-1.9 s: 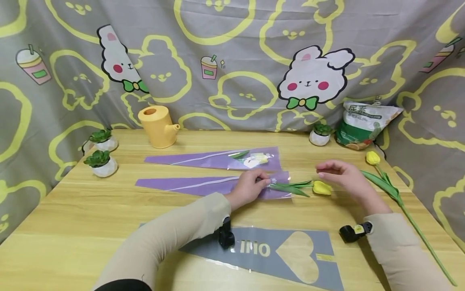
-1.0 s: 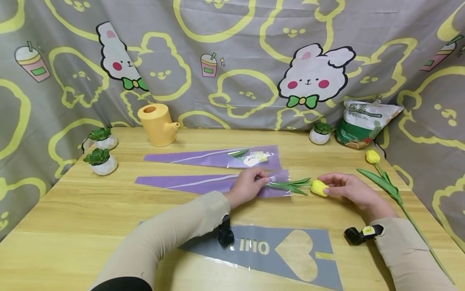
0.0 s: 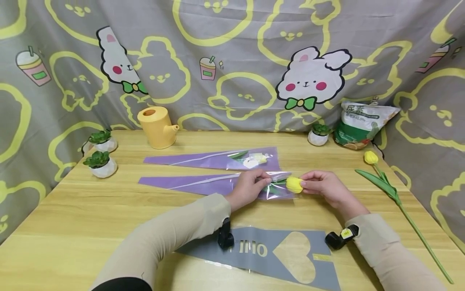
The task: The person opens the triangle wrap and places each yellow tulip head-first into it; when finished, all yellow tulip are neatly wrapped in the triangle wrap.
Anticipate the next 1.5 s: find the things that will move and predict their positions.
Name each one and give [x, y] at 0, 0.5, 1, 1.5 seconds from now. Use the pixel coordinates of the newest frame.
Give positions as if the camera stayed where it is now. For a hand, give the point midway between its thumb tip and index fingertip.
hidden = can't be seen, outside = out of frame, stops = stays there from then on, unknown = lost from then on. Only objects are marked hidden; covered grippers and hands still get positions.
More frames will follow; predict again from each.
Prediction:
yellow tulip with green leaves: [280, 184] [277, 186] [273, 187] [268, 189]
right hand: [301, 183] [293, 184] [283, 185] [277, 188]

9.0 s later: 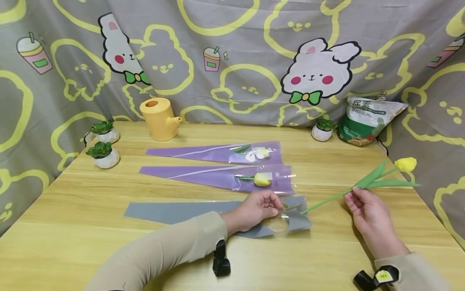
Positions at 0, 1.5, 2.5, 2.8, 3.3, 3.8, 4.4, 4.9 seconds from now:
yellow tulip with green leaves: hidden [316, 202] [315, 212] [315, 212] [317, 212] [316, 212] [306, 210] [299, 213]

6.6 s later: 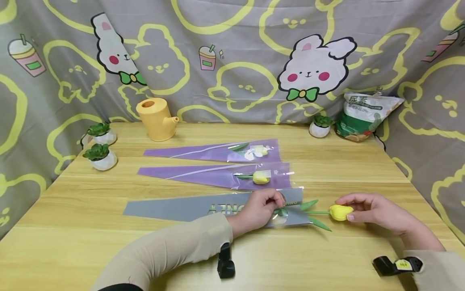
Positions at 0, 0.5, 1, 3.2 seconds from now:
yellow tulip with green leaves: [299, 213] [294, 209] [291, 210] [280, 210]
right hand: [344, 211] [339, 205] [336, 208] [294, 205]

